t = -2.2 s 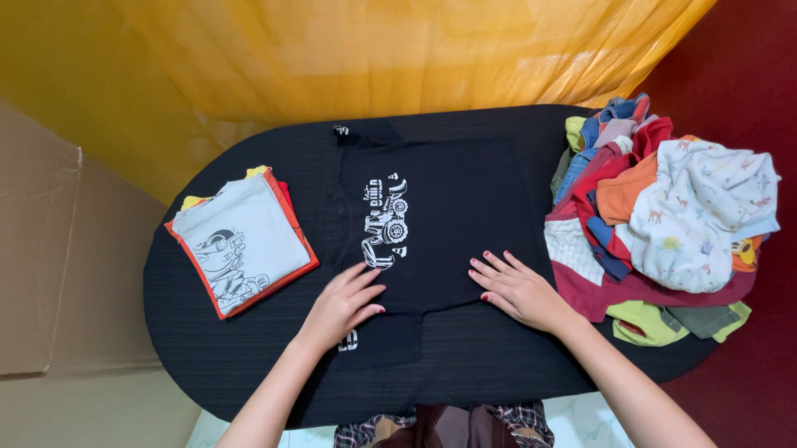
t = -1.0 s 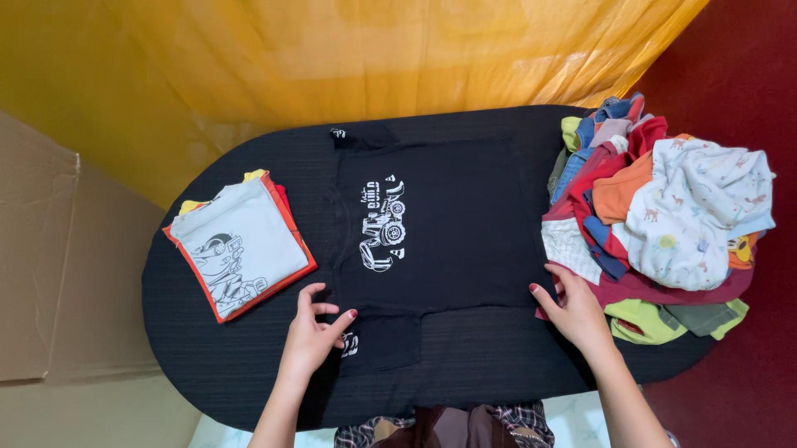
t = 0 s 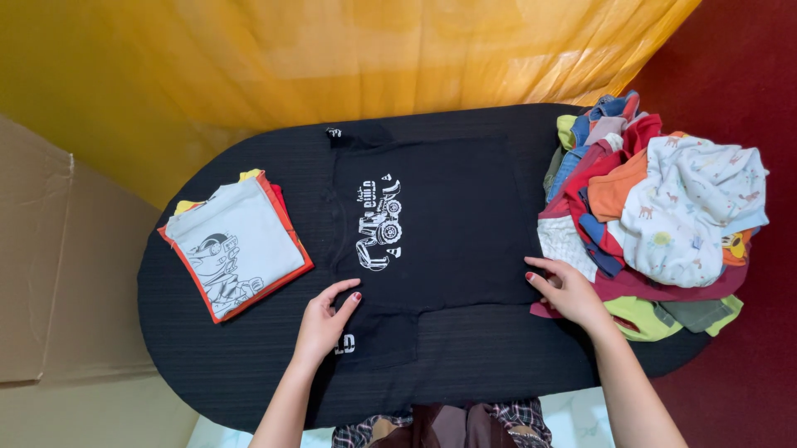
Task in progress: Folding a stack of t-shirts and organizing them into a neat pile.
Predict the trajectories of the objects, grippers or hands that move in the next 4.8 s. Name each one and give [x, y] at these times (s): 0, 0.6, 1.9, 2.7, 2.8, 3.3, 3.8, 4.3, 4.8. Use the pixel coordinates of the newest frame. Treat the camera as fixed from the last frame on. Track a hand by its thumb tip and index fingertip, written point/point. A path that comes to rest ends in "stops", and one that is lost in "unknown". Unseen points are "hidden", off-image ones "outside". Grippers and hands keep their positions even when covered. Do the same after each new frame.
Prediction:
black printed t-shirt: [430, 231] [429, 221] [425, 187] stops
left hand: [355, 298]/[356, 283] [350, 271]/[344, 255] [342, 200]/[331, 192] [343, 197]/[325, 182] [343, 193]/[326, 179] [346, 183]/[323, 170] [352, 167]/[325, 157] [336, 173]/[326, 167] [354, 170]/[333, 158]
right hand: [532, 279]/[530, 263] [537, 250]/[534, 233] [516, 184]/[520, 175] [510, 174]/[523, 156] [509, 175]/[523, 155] [505, 178]/[516, 157] [492, 180]/[503, 158] stops

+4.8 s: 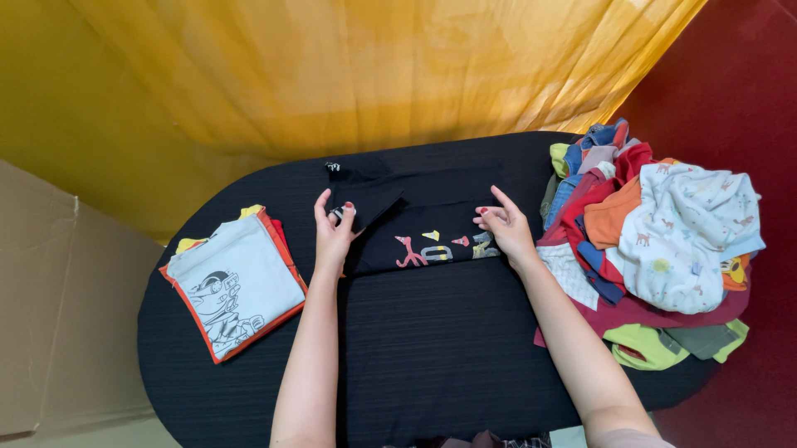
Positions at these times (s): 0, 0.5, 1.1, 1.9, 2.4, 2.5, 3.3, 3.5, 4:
left hand: [348, 204]/[328, 191] [359, 211]/[312, 186] [395, 246]/[377, 217] [397, 252]/[378, 220] stops
right hand: [483, 210]/[493, 187] [483, 209]/[492, 185] [435, 238]/[434, 213] [469, 231]/[485, 206] [429, 236]/[439, 209] [437, 234]/[448, 208] [467, 225]/[480, 203] [453, 228]/[462, 205] [437, 238]/[444, 211]

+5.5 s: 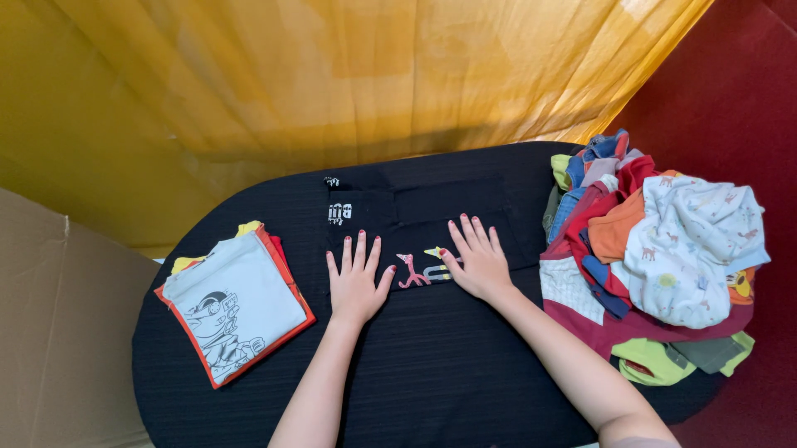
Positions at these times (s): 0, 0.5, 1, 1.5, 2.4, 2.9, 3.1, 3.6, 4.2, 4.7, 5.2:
left hand: [394, 268]/[379, 238] [388, 245]/[365, 224] [355, 177]/[327, 164] [341, 161]/[326, 157] [340, 156]/[344, 155] [337, 181]/[345, 180] [335, 186]/[345, 188] [326, 189]/[345, 202] [392, 214]/[384, 196] [399, 224]/[373, 202] [377, 222]/[361, 205]
right hand: [442, 253]/[449, 223] [451, 231]/[460, 209] [457, 185]/[465, 166] [462, 174]/[470, 159] [473, 158]/[474, 157] [478, 165]/[478, 165] [481, 170]/[481, 170] [489, 171]/[485, 175] [454, 188]/[452, 174] [447, 198]/[452, 180] [457, 195]/[467, 178]

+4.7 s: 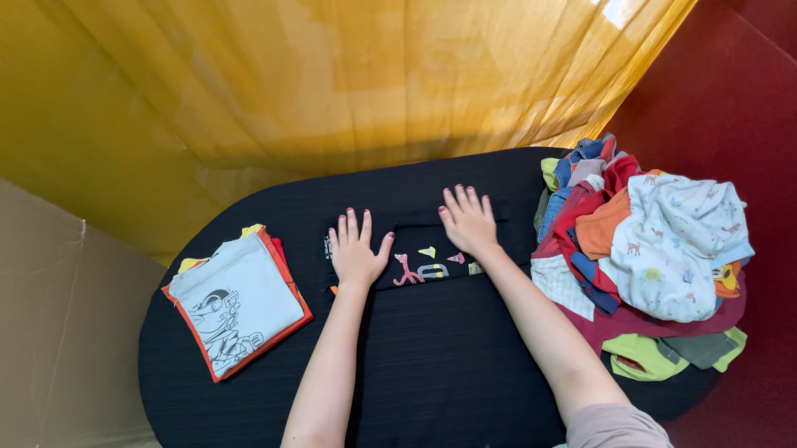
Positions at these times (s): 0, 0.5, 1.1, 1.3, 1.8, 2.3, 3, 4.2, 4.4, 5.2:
left hand: [393, 234]/[368, 213] [371, 232]/[356, 215] [363, 233]/[353, 215] [364, 232]/[354, 215] [365, 231]/[354, 214] [360, 229]/[353, 215] [361, 232]/[353, 215] [364, 232]/[354, 216] [364, 232]/[353, 216] [360, 227]/[347, 212]
right hand: [440, 208]/[446, 190] [451, 205]/[461, 188] [411, 217]/[416, 197] [442, 212]/[448, 193] [464, 205]/[476, 190] [391, 217]/[398, 199] [428, 216]/[435, 196] [433, 224]/[436, 203] [439, 224]/[440, 204] [461, 212]/[468, 194]

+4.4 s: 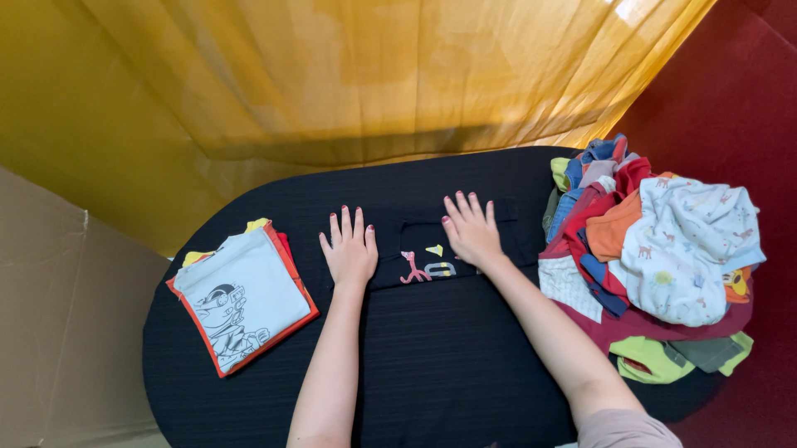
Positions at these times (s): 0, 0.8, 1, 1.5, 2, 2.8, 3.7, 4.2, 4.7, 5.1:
left hand: [371, 226]/[359, 210] [366, 221]/[352, 205] [369, 220]/[353, 204] [366, 221]/[355, 204] [359, 211]/[348, 194] [362, 208]/[350, 204] [351, 204]/[338, 211] [354, 219]/[336, 201] [349, 205]/[336, 208] [348, 205]/[337, 199]
right hand: [445, 219]/[446, 198] [468, 207]/[475, 189] [457, 210]/[464, 191] [432, 224]/[436, 201] [381, 260]/[381, 229] [362, 286]/[361, 250] [375, 285]/[369, 254] [430, 262]/[427, 233] [376, 291]/[370, 252] [366, 285]/[355, 258]

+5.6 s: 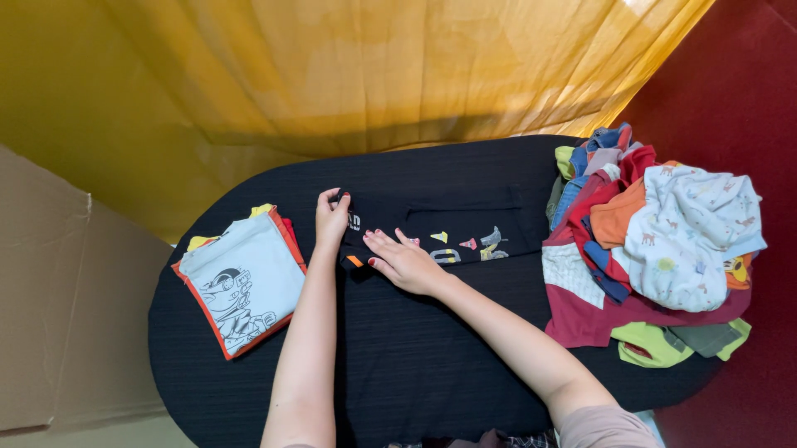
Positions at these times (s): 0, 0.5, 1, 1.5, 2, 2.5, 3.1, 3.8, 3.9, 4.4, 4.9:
black printed t-shirt: [436, 229] [437, 225] [438, 224] [438, 225] [442, 224] [452, 222] [469, 223] [476, 225] [477, 225] [478, 230] [488, 234]
left hand: [349, 194]/[341, 192] [348, 190]/[341, 184] [353, 190]/[346, 180] [355, 190]/[347, 178] [340, 167]/[359, 164] [368, 156]/[383, 160] [413, 141]/[418, 153] [441, 159]/[445, 162] [443, 163]/[445, 167] [466, 173]/[463, 174] [519, 176]/[512, 178]
right hand: [371, 262]/[361, 238] [363, 273]/[358, 240] [345, 275]/[352, 230] [351, 259]/[352, 230] [376, 235]/[380, 209] [394, 225]/[399, 212] [434, 222]/[449, 202] [469, 230]/[476, 217] [470, 230]/[482, 220] [486, 245]/[495, 232] [521, 255]/[541, 239]

